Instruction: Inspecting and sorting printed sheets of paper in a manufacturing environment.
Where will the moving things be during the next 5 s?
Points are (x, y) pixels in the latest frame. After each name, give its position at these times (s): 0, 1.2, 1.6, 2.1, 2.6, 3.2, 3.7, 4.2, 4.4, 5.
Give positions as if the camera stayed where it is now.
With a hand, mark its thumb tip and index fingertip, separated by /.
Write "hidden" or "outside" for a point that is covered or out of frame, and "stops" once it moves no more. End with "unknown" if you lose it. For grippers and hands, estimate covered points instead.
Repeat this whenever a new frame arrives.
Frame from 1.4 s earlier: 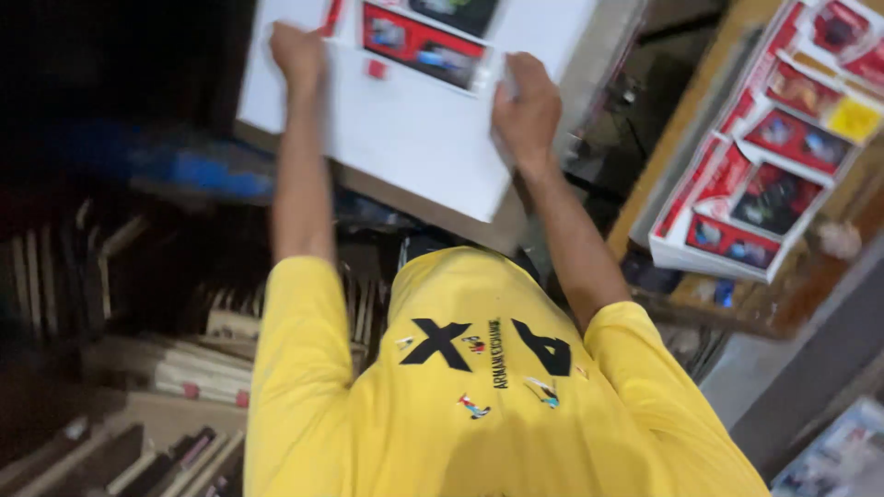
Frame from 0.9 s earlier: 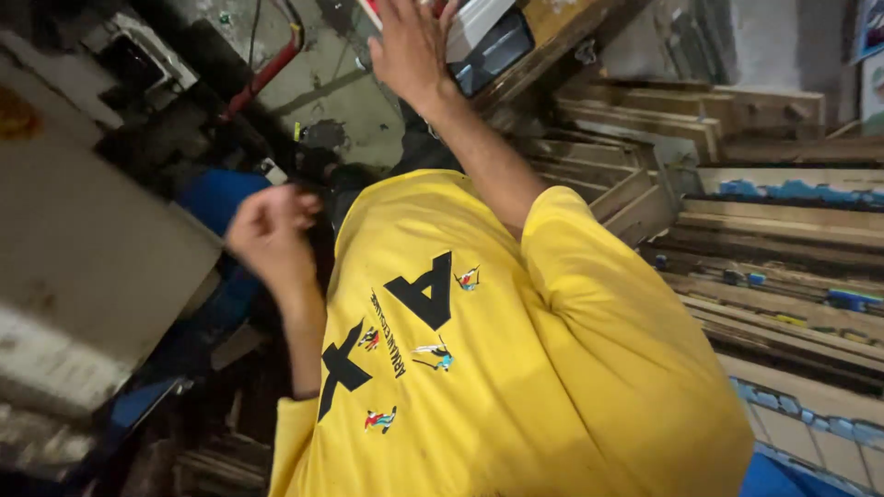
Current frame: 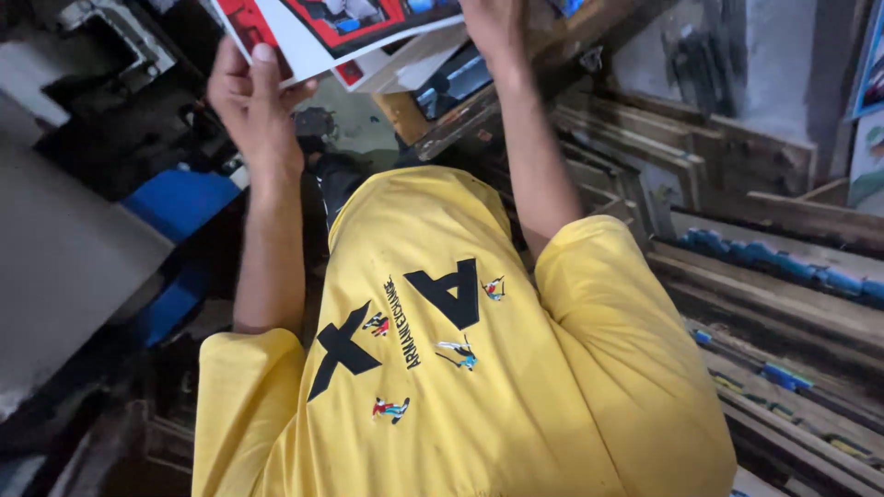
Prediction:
red printed sticker sheet: (345, 21) outside hidden hidden hidden hidden hidden hidden hidden hidden
red printed sticker sheet: (354, 69) (354, 69) (375, 4) outside outside outside (27, 23) hidden hidden hidden
left hand: (257, 41)/(272, 27) (48, 120)/(69, 109) (387, 435)/(430, 425) (340, 77)/(350, 87) outside outside/(138, 7) (42, 100)/(15, 101) (400, 51)/(403, 56) (423, 20)/(429, 23) outside

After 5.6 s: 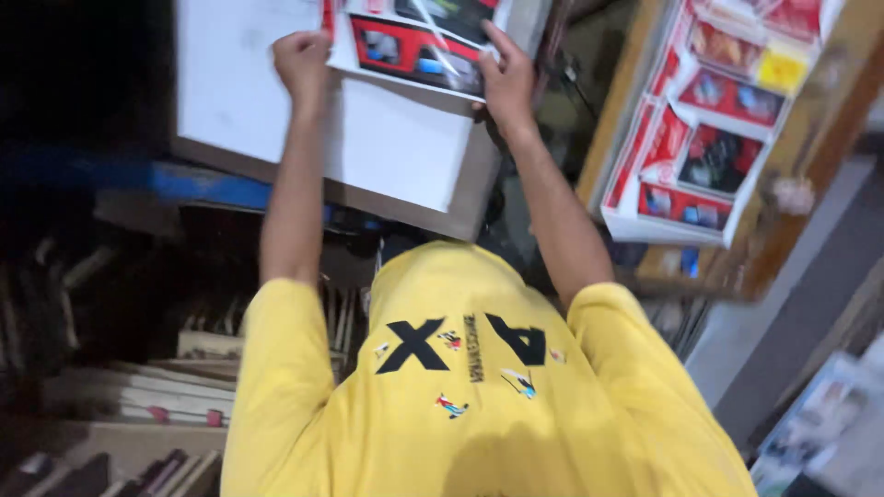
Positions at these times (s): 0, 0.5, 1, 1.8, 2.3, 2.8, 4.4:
red printed sticker sheet: (421, 28) (297, 0) (297, 0) (297, 0) (297, 0) hidden hidden
red printed sticker sheet: (725, 108) (725, 108) (725, 108) (563, 126) (443, 46) (393, 17) hidden
red printed sticker sheet: hidden hidden hidden (682, 104) (682, 104) (682, 104) (501, 109)
left hand: (320, 35)/(322, 45) (219, 51)/(203, 39) (451, 173)/(449, 181) (492, 92)/(498, 94) (315, 51)/(326, 65) (304, 9)/(299, 23) (502, 91)/(498, 78)
right hand: (483, 51)/(488, 19) (453, 70)/(441, 38) (517, 134)/(550, 98) unknown

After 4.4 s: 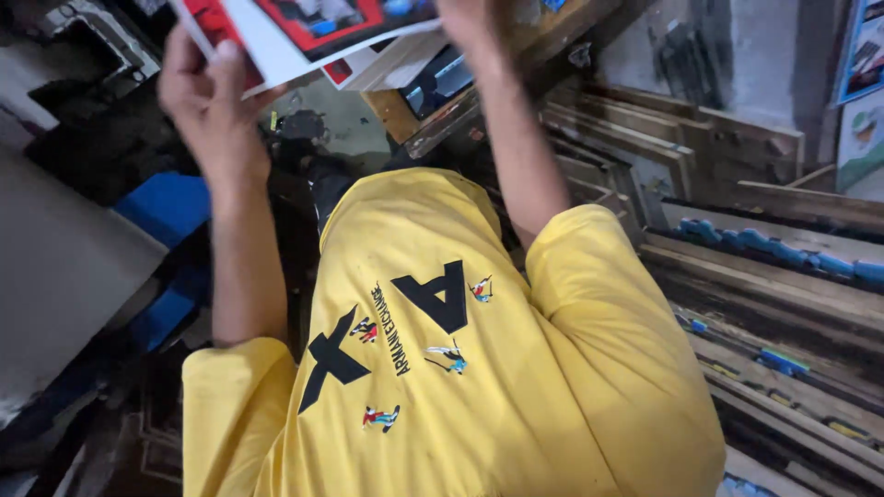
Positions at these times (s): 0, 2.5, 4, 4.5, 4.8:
red printed sticker sheet: (343, 69) (297, 2) hidden hidden hidden
red printed sticker sheet: hidden (354, 36) hidden hidden outside
left hand: (224, 37)/(222, 14) (197, 33)/(207, 17) (151, 144)/(159, 142) (275, 29)/(290, 33) outside

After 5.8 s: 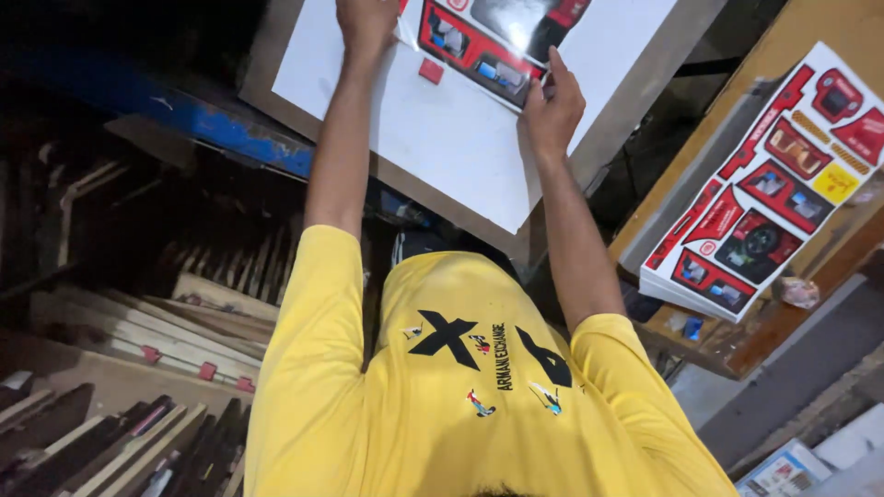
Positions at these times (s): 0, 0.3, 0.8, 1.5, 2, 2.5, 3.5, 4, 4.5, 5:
red printed sticker sheet: (497, 28) (529, 11) (529, 11) (529, 11) (529, 11) hidden hidden hidden hidden hidden
red printed sticker sheet: (771, 186) (771, 186) (771, 186) (587, 149) (495, 57) (450, 11) hidden hidden outside hidden
red printed sticker sheet: hidden hidden hidden hidden (746, 175) (746, 175) (664, 161) (635, 150) (593, 61) outside
left hand: outside (375, 30)/(374, 35) outside (555, 139)/(548, 151) (381, 43)/(387, 55) outside/(327, 2) (547, 186)/(547, 184) (578, 137)/(577, 132) (485, 72)/(492, 84) outside
right hand: (530, 83)/(551, 47) (557, 118)/(574, 88) (551, 174)/(590, 149) (623, 180)/(632, 183) (565, 99)/(567, 64) (506, 58)/(514, 24) (571, 150)/(594, 134) (624, 162)/(629, 162) (637, 123)/(645, 89) (570, 62)/(605, 16)

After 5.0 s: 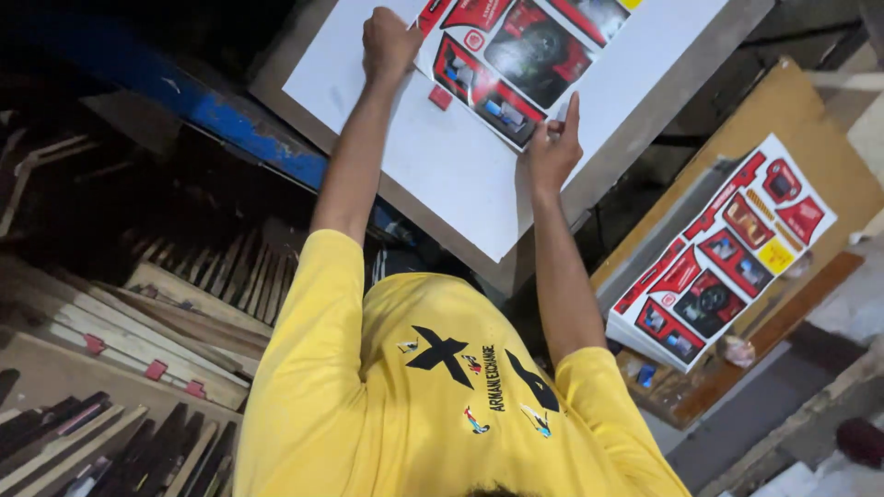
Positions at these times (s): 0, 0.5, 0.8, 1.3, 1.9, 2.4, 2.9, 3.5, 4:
red printed sticker sheet: (528, 48) outside outside outside outside hidden hidden hidden hidden
red printed sticker sheet: (725, 251) (725, 251) (681, 201) (651, 233) (667, 117) outside outside hidden hidden
red printed sticker sheet: hidden hidden hidden hidden (713, 224) (713, 224) (713, 224) (588, 218) (575, 224)
left hand: (413, 28)/(402, 30) (420, 184)/(425, 184) (591, 239)/(586, 232) (601, 253)/(605, 243) (549, 175)/(544, 157) (394, 9)/(388, 19) (342, 89)/(347, 86) (548, 269)/(546, 271) (619, 237)/(618, 231)
right hand: (545, 125)/(580, 92) (595, 246)/(635, 225) (604, 226)/(630, 201) (633, 242)/(630, 235) (637, 220)/(622, 199) (537, 76)/(551, 55) (618, 191)/(633, 176) (569, 233)/(584, 223) (619, 266)/(614, 265)

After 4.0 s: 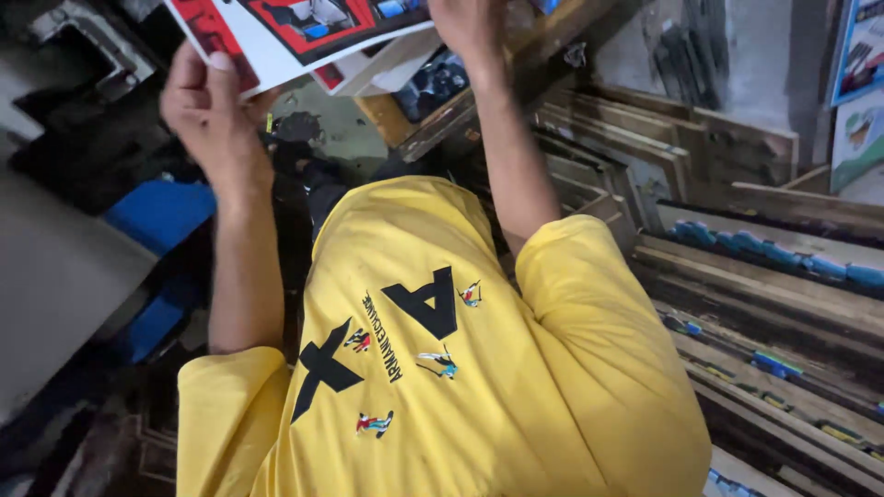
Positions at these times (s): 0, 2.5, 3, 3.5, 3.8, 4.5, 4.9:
red printed sticker sheet: (334, 75) outside outside outside hidden hidden hidden
red printed sticker sheet: hidden outside outside outside outside outside (290, 1)
left hand: (218, 56)/(228, 39) (219, 17)/(247, 27) (75, 68)/(108, 76) (23, 57)/(28, 70) outside (286, 50)/(312, 53) (220, 20)/(232, 10)
right hand: outside outside outside outside outside (293, 15)/outside outside

